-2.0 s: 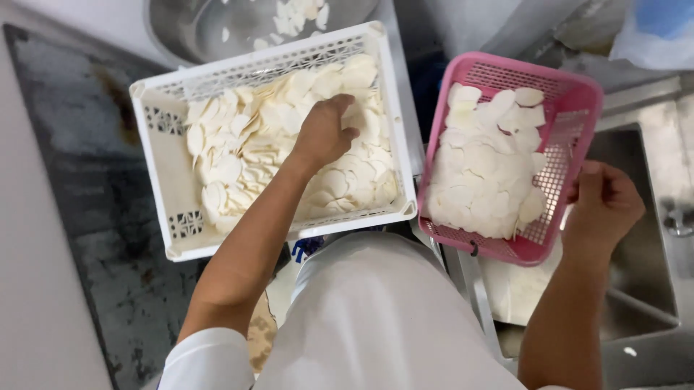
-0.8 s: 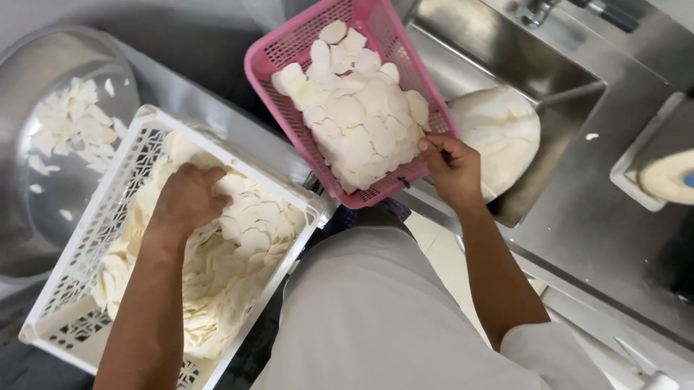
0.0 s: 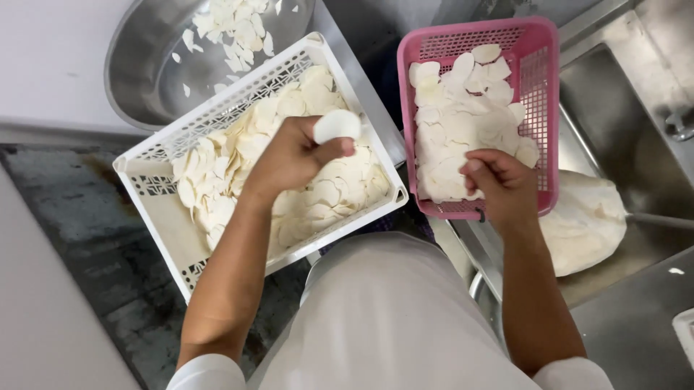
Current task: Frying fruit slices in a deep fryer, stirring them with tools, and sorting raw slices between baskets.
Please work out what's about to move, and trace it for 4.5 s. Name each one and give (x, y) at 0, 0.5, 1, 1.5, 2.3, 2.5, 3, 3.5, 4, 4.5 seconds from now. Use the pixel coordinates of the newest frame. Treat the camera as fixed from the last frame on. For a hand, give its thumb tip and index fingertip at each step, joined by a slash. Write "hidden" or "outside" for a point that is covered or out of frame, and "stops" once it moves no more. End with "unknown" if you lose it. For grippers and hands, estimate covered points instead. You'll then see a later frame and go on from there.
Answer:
pink plastic basket: (479, 119) (479, 119) (479, 119) (479, 119) (471, 119) (481, 134) (564, 303) (634, 374) stops
single oval white slice: (337, 128) (469, 160) (474, 168) hidden hidden hidden hidden hidden hidden hidden
large bunch of white slices: (466, 132) (466, 132) (466, 132) (466, 132) (463, 137) (474, 156) (567, 319) (616, 372) (616, 372) (629, 366)
left hand: (351, 146)/(347, 153) (464, 161)/(458, 176) (474, 165)/(451, 138) (441, 254)/(441, 236) (412, 248)/(401, 226) (419, 228)/(401, 209) (519, 309)/(493, 273) (611, 345)/(615, 327) (619, 366)/(625, 341) (661, 382)/(662, 343)
right hand: (472, 162)/(468, 155) (478, 162)/(473, 168) (523, 164)/(519, 171) outside (522, 184)/(539, 173) (523, 216)/(534, 210) outside/(654, 370) outside outside outside

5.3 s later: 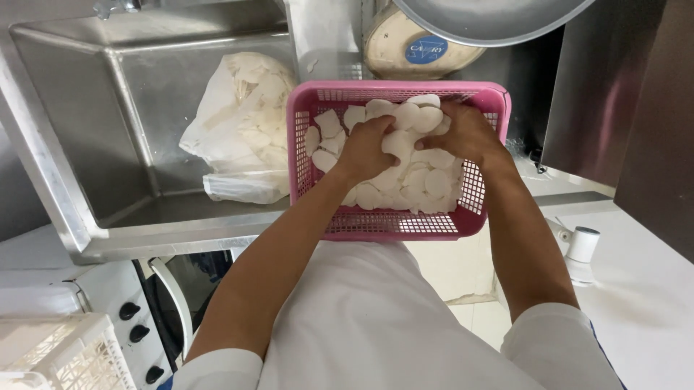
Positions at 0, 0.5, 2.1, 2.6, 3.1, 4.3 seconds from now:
large bunch of white slices: (408, 139) (407, 144) (555, 34) outside outside hidden
left hand: (400, 160)/(395, 118) (385, 171)/(379, 124) unknown
right hand: (415, 148)/(427, 110) (421, 168)/(418, 128) (613, 11)/(554, 13) outside outside (426, 213)/(417, 190)

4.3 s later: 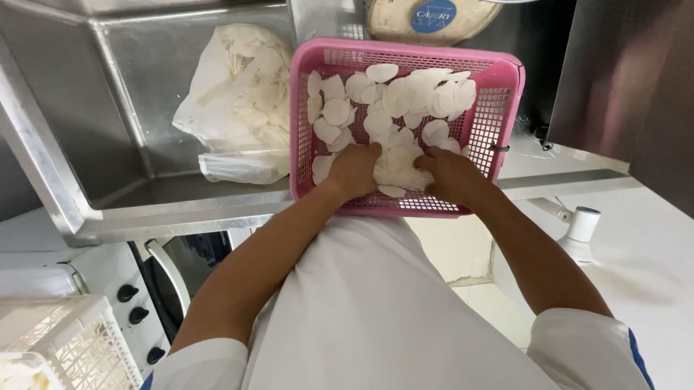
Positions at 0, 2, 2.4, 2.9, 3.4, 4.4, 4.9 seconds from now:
handful of white slices: (401, 166) outside outside outside outside outside hidden
handful of white slices: (418, 95) (418, 95) (418, 95) (388, 99) (360, 102) (347, 102) (496, 43)
left hand: (372, 179)/(376, 159) outside (346, 125)/(337, 93) (348, 125)/(319, 97) (346, 124)/(318, 96) (353, 130)/(340, 87) (412, 104)/(458, 4)

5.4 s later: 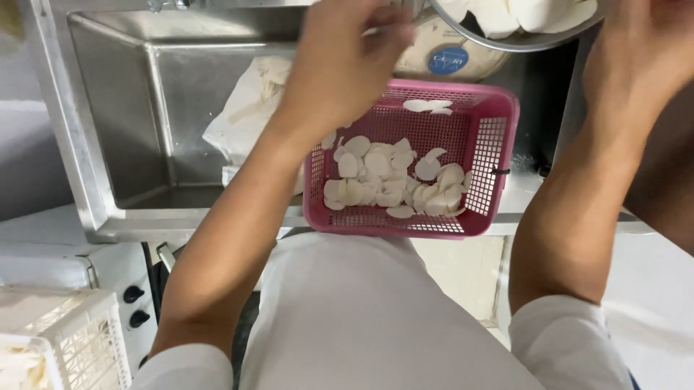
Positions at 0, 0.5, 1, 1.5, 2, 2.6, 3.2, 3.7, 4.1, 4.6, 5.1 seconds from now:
handful of white slices: (385, 182) (385, 182) (388, 191) (383, 196) (381, 197) (374, 196) (377, 200) (546, 27) (507, 18) hidden hidden
small handful of white slices: hidden hidden hidden hidden hidden hidden (372, 168) (372, 168) (372, 168) (372, 168) (350, 174)
left hand: (408, 34)/(391, 34) (358, 186)/(351, 159) (354, 199)/(342, 170) (349, 207)/(341, 178) (350, 205)/(346, 185) (353, 203)/(348, 184) (362, 201)/(361, 185) (445, 37)/(409, 32) (358, 40)/(336, 49) (298, 194)/(290, 174) (297, 199)/(299, 181)

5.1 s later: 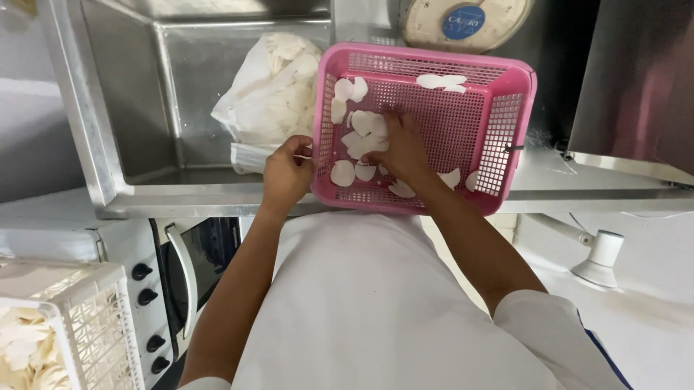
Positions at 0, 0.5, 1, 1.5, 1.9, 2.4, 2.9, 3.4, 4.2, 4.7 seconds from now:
small handful of white slices: (367, 135) (351, 142) (343, 164) outside outside hidden hidden hidden hidden hidden
small handful of white slices: hidden hidden hidden (434, 83) (434, 83) (448, 82) (362, 93) (342, 162) (445, 64) hidden
right hand: (358, 157)/(382, 112) (349, 153)/(366, 128) (343, 162)/(342, 146) outside outside/(529, 12) (439, 107)/(462, 80) (359, 107)/(366, 84) (345, 168)/(340, 137) (427, 88)/(437, 57) (573, 30)/(564, 44)

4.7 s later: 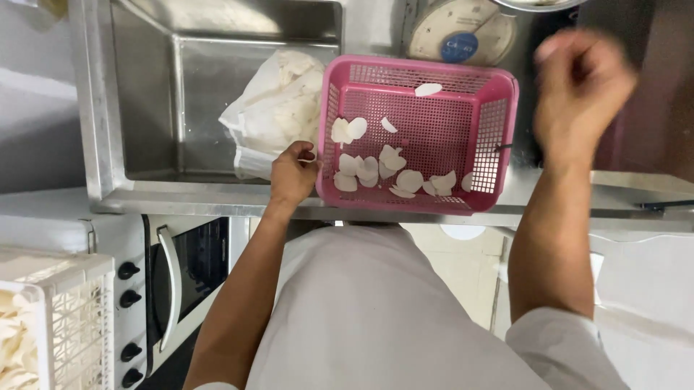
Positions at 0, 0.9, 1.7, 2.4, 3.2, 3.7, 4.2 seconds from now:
pink plastic basket: (415, 134) (415, 134) (415, 134) (415, 134) (415, 134) (415, 138) (409, 147)
few white slices: (414, 182) (374, 178) (340, 176) (336, 179) (358, 170) outside outside
left hand: (317, 161)/(313, 149) (318, 178)/(318, 174) (316, 178)/(318, 174) (319, 179)/(319, 175) (319, 180)/(319, 176) (319, 180)/(318, 175) (320, 194)/(323, 179)
right hand: (552, 41)/(544, 52) (377, 198)/(385, 175) (342, 190)/(350, 159) (337, 193)/(333, 169) (359, 172)/(357, 160) (459, 60)/(465, 51) (388, 174)/(387, 168)

